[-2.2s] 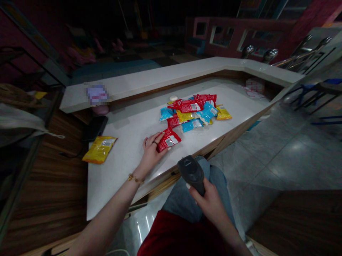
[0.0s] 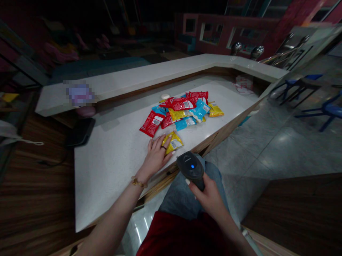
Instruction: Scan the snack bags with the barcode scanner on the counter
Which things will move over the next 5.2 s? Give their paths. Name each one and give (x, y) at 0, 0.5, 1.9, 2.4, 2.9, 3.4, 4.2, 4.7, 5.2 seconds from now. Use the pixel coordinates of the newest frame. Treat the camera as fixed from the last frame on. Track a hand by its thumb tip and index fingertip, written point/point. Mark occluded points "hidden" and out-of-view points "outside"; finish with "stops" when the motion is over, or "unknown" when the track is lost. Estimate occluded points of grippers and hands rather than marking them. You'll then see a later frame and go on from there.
black barcode scanner: (191, 169) (190, 170) (196, 185) (189, 189) (206, 181) (201, 174) (192, 164) stops
yellow snack bag: (172, 143) (171, 143) (170, 133) (170, 133) (170, 133) (173, 135) (173, 138) (172, 137) (166, 137)
left hand: (172, 152)/(171, 137) (169, 151)/(169, 137) (156, 160)/(154, 174) (158, 158)/(157, 170) (167, 145)/(167, 144) (171, 143)/(170, 128) (171, 146)/(170, 130) (170, 145)/(171, 130) (163, 143)/(162, 129)
right hand: (189, 182)/(187, 177) (189, 183)/(187, 178) (195, 199)/(191, 183) (185, 200)/(183, 196) (198, 192)/(199, 191) unknown

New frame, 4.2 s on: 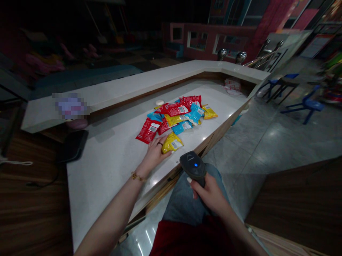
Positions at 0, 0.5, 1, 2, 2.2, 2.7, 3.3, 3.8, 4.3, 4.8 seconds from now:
black barcode scanner: (193, 167) (191, 169) (193, 169) (192, 170) (191, 169) (187, 169) (188, 169) (191, 168) (194, 167) (197, 166)
red snack bag: (148, 131) (148, 131) (148, 131) (152, 130) (159, 134) (169, 143) (169, 143) (142, 137) (124, 152) (124, 152)
yellow snack bag: (172, 143) (170, 142) (165, 143) (92, 167) stops
left hand: (170, 151)/(168, 136) (169, 150)/(169, 135) (162, 150)/(160, 136) (154, 140)/(146, 125) (158, 145)/(154, 130) (166, 152)/(167, 138) (165, 151)/(168, 137) (145, 145)/(138, 133) (162, 130)/(155, 115) (178, 116)/(176, 104)

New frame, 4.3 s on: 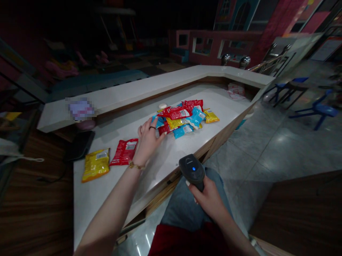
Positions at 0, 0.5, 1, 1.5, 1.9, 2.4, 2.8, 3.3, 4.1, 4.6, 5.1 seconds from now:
red snack bag: (177, 112) (183, 113) (179, 139) (176, 148) (176, 149) (175, 149) (163, 148) (119, 147) (114, 150) stops
blue snack bag: (159, 122) (159, 122) (159, 122) (159, 122) (159, 122) (159, 122) (159, 122) (159, 122) (156, 123) (157, 148) (168, 153)
left hand: (163, 133)/(157, 118) (180, 120)/(178, 108) (175, 145)/(175, 132) (175, 156)/(174, 140) (174, 157)/(173, 142) (174, 156)/(174, 142) (165, 154)/(164, 140) (130, 152)/(116, 143) (162, 129)/(155, 121) (157, 160)/(155, 144) (166, 163)/(168, 150)

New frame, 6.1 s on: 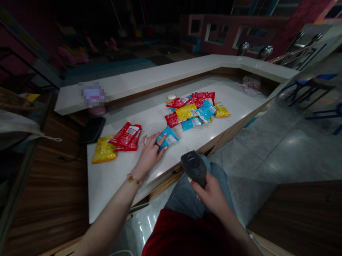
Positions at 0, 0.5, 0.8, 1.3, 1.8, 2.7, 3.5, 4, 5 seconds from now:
black barcode scanner: (194, 167) (196, 167) (199, 166) (203, 165) (201, 166) (198, 165) (199, 167) stops
blue snack bag: (167, 138) (125, 130) (116, 129) (117, 132) stops
yellow snack bag: (186, 112) (186, 112) (186, 112) (190, 110) (182, 126) (181, 140) (181, 140) (142, 129) (89, 145)
red snack bag: (173, 120) (173, 120) (173, 120) (173, 120) (173, 120) (173, 120) (173, 120) (173, 120) (172, 128)
left hand: (163, 147)/(165, 134) (137, 139)/(132, 128) (138, 135)/(129, 122) (187, 120)/(185, 106) (176, 134)/(175, 125) (176, 147)/(179, 136) (175, 148)/(179, 137) (143, 137)/(139, 127) (172, 139)/(171, 127)
right hand: (191, 181)/(192, 180) (193, 180)/(194, 180) (195, 177)/(196, 177) (198, 177)/(199, 176) (196, 177)/(198, 177) (194, 177)/(194, 175) (194, 177)/(195, 178) (194, 178)/(200, 182) (196, 178)/(198, 179)

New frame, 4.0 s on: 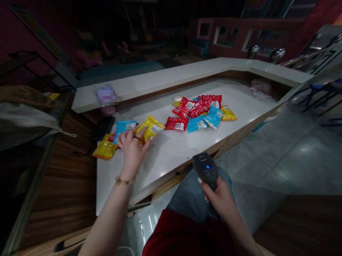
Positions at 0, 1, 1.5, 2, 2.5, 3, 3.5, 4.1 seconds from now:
black barcode scanner: (206, 169) (205, 168) (200, 167) (198, 168) (200, 168) (204, 169) (206, 168) (211, 167)
yellow snack bag: (150, 129) (101, 141) stops
red snack bag: (176, 124) (178, 129) (180, 134) (182, 140) (183, 140) (139, 130) (118, 133) (114, 136)
left hand: (150, 136)/(146, 127) (177, 139)/(177, 128) (178, 144)/(174, 130) (178, 148)/(180, 134) (179, 148)/(181, 135) (143, 137)/(133, 126) (128, 136)/(112, 126) (199, 132)/(198, 116)
right hand: (198, 180)/(203, 184) (200, 179)/(202, 181) (195, 179)/(196, 179) (194, 180)/(195, 180) (195, 180)/(197, 182) (197, 180)/(201, 182) (200, 180)/(203, 181) (205, 177)/(207, 177)

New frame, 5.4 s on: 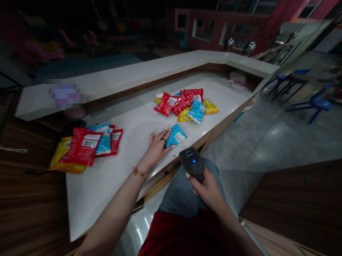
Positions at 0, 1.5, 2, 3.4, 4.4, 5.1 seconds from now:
black barcode scanner: (192, 164) (194, 163) (195, 163) (196, 164) (206, 161) (198, 162)
blue snack bag: (175, 136) (175, 137) (176, 137) (98, 163) stops
blue snack bag: (197, 112) (197, 112) (197, 112) (197, 112) (198, 110) (176, 134)
left hand: (172, 145)/(172, 130) (170, 147)/(172, 132) (172, 147)/(173, 131) (97, 173)/(92, 157) (202, 123)/(195, 106) (171, 146)/(177, 133)
right hand: (188, 175)/(190, 176) (188, 175)/(192, 177) (188, 175)/(193, 178) (188, 177)/(192, 178) (199, 171)/(202, 173) (193, 173)/(194, 173)

